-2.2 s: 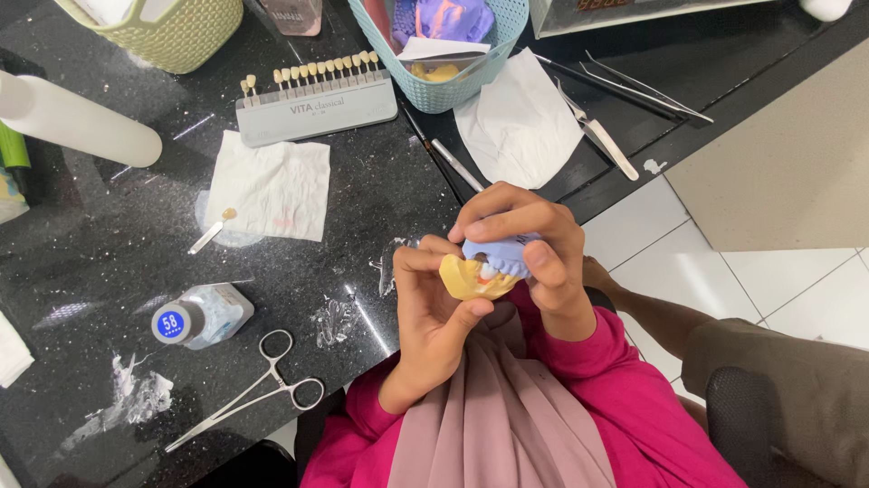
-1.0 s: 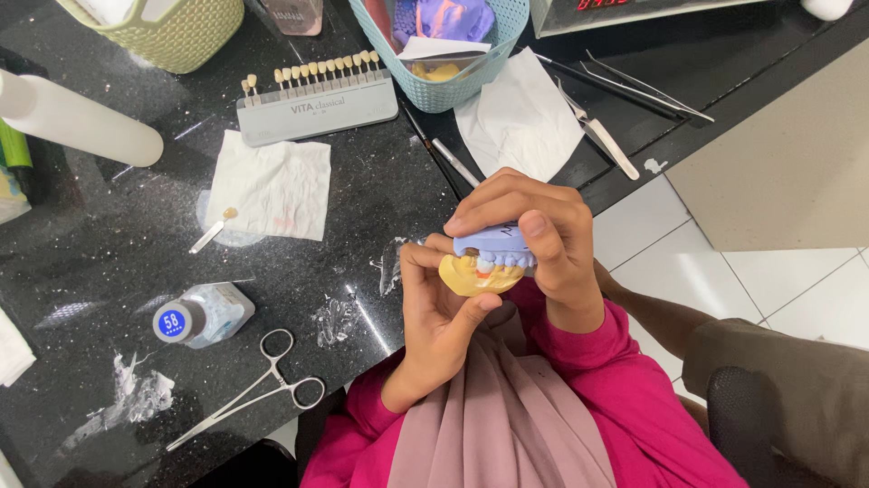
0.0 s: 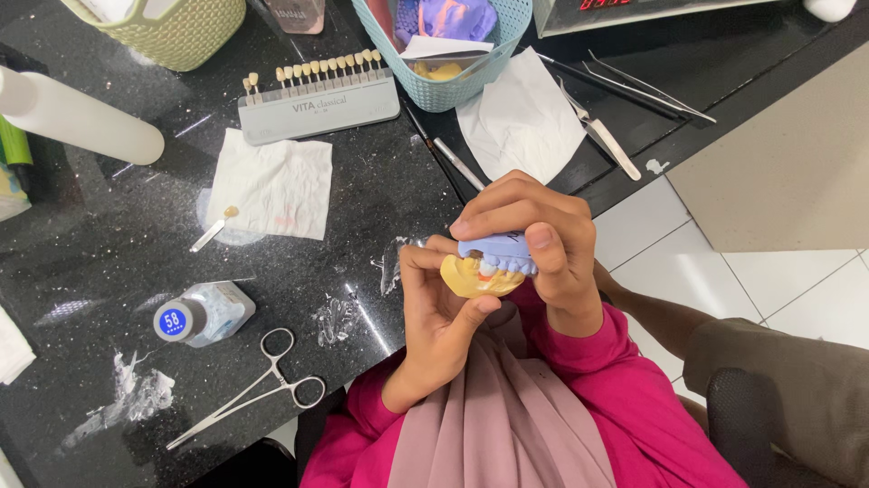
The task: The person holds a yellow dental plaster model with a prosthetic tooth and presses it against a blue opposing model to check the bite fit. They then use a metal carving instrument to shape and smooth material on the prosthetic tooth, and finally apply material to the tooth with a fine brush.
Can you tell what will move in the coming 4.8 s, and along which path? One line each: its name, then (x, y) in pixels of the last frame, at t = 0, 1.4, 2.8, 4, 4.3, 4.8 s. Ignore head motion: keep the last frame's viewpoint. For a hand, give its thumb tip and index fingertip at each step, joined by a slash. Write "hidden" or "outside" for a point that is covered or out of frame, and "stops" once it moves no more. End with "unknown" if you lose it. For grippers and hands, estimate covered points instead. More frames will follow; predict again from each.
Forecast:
yellow dental model with prosthetic tooth: (479, 279) (482, 283) (482, 279) (481, 280) (483, 283) (496, 302)
blue opposing dental model: (498, 252) (500, 250) (504, 249) (503, 257) (510, 259) (533, 258)
left hand: (493, 298)/(457, 264) (501, 305)/(453, 271) (493, 297)/(460, 262) (490, 300)/(460, 264) (495, 303)/(463, 262) (521, 312)/(488, 281)
right hand: (534, 226)/(472, 231) (534, 218)/(472, 236) (547, 219)/(476, 228) (544, 234)/(482, 229) (553, 247)/(482, 241) (562, 280)/(524, 287)

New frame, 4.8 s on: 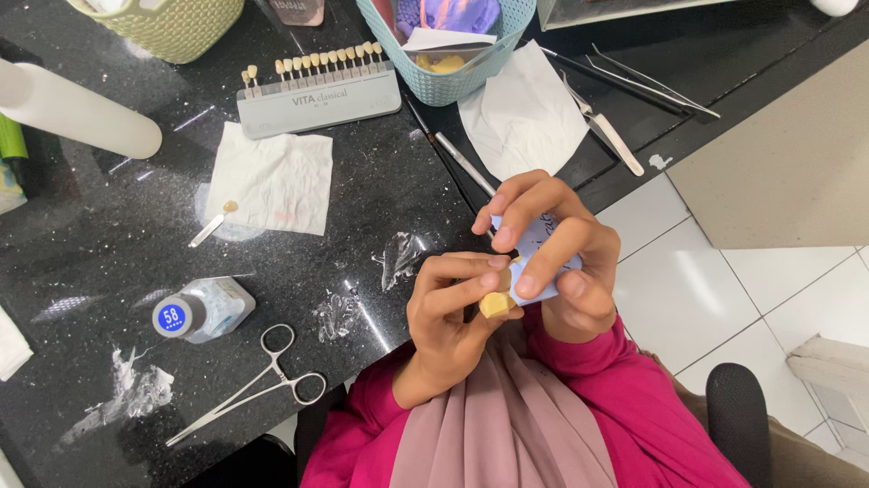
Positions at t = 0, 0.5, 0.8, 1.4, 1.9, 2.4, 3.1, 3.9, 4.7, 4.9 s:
yellow dental model with prosthetic tooth: (497, 298) (494, 296) (487, 289) (485, 282) (486, 283) (487, 283) (485, 279) stops
blue opposing dental model: (535, 255) (534, 253) (514, 250) (509, 249) (509, 251) (512, 250) (510, 250) stops
left hand: (522, 308)/(489, 277) (522, 310)/(481, 275) (509, 306)/(463, 265) (502, 301)/(457, 262) (503, 303)/(458, 264) (504, 303)/(458, 264) (497, 303)/(455, 257) stops
right hand: (565, 277)/(526, 283) (557, 276)/(521, 278) (547, 241)/(498, 247) (541, 225)/(490, 241) (543, 223)/(491, 237) (548, 218)/(495, 239) (554, 225)/(493, 232) (546, 234)/(488, 239) stops

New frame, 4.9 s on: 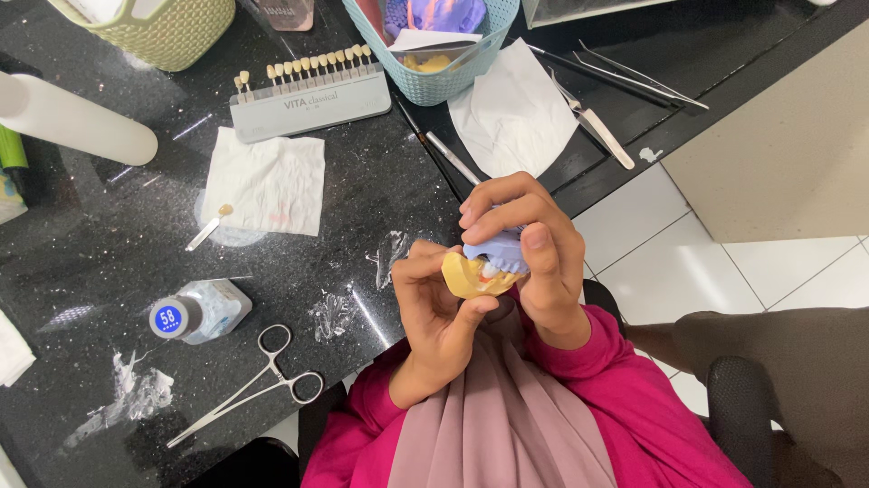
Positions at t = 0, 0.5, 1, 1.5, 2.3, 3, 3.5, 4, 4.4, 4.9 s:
yellow dental model with prosthetic tooth: (475, 278) (474, 277) (477, 276) (476, 263) (467, 255) stops
blue opposing dental model: (497, 249) (499, 249) (501, 247) (541, 186) (533, 149) stops
left hand: (492, 300)/(450, 258) (489, 298)/(447, 257) (490, 297)/(447, 253) (481, 284)/(443, 249) (468, 271)/(437, 241) (465, 273)/(434, 236) (467, 270)/(439, 234) (464, 265)/(439, 223) stops
right hand: (539, 228)/(478, 234) (542, 226)/(480, 232) (550, 224)/(484, 228) (618, 163)/(539, 162) (586, 117)/(534, 108) (587, 113)/(531, 102) (585, 115)/(531, 105) (586, 113)/(530, 104) (574, 114)/(529, 102) (586, 112)/(534, 103)

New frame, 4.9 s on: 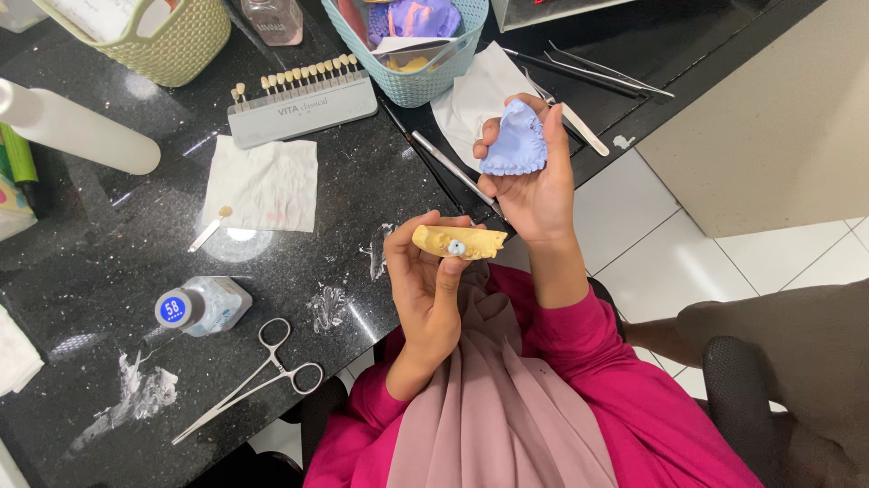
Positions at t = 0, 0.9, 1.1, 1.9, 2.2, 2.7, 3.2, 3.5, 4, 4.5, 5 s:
yellow dental model with prosthetic tooth: (459, 243) (457, 243) (457, 244) (458, 245) (457, 244) (457, 246) (452, 248) (455, 250) (459, 259) stops
blue opposing dental model: (516, 142) (518, 142) (518, 142) (518, 143) (518, 144) (518, 144) (518, 143) (517, 138) (514, 203) (500, 212) (547, 121)
left hand: (454, 255)/(433, 216) (453, 256)/(431, 216) (451, 256)/(431, 214) (451, 256)/(433, 213) (451, 254)/(433, 210) (447, 253)/(430, 204) (445, 260)/(429, 206) (448, 265)/(427, 215) (468, 281)/(428, 230) stops
right hand: (565, 108)/(515, 102) (568, 108)/(516, 101) (570, 109)/(516, 102) (571, 108)/(515, 102) (569, 109)/(516, 103) (570, 109)/(516, 103) (570, 108)/(515, 103) (565, 121)/(525, 93) (548, 238)/(508, 169) (535, 236)/(485, 182) (600, 109)/(554, 83)

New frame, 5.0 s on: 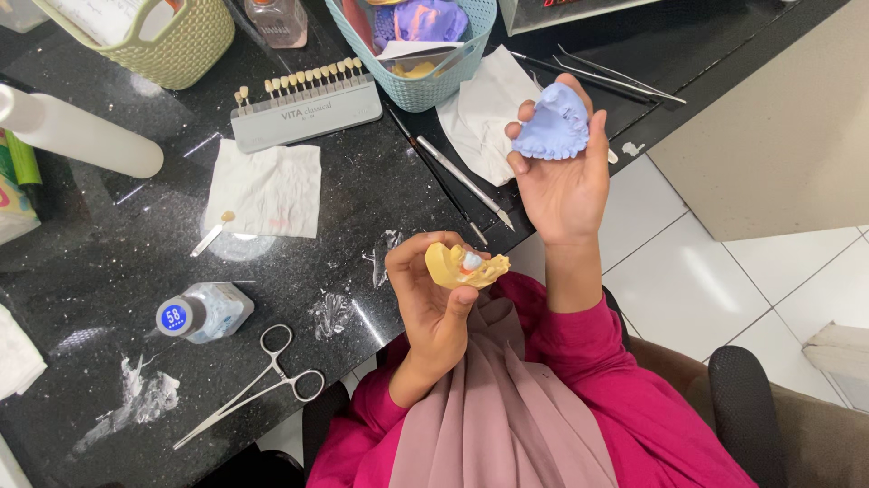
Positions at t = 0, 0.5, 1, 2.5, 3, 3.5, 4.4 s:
blue opposing dental model: (554, 126) (553, 131) (552, 130) (520, 244) (515, 248) stops
left hand: (472, 291)/(434, 237) (472, 294)/(434, 240) (478, 288)/(427, 243) (479, 294)/(455, 230) stops
right hand: (608, 114)/(562, 87) (600, 116)/(562, 85) (600, 116)/(561, 85) (539, 277)/(533, 215) (528, 282)/(522, 225) stops

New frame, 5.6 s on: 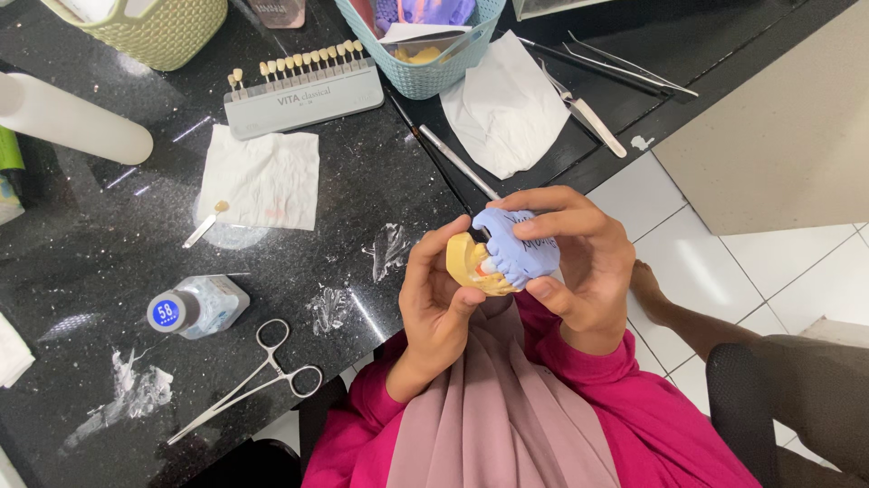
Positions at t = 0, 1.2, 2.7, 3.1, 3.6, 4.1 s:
yellow dental model with prosthetic tooth: (477, 267) (452, 268) (455, 266) (456, 264) (447, 257) (446, 252)
blue opposing dental model: (520, 245) (526, 136) (525, 136) (530, 136) (726, 244) outside
left hand: (477, 294)/(457, 224) (447, 292)/(425, 225) (456, 288)/(426, 226) (457, 288)/(428, 225) (449, 278)/(421, 218) (447, 269)/(419, 213)
right hand: (527, 281)/(525, 223) (571, 131)/(534, 103) (569, 130)/(533, 102) (576, 133)/(540, 97) (825, 240)/(818, 136) outside

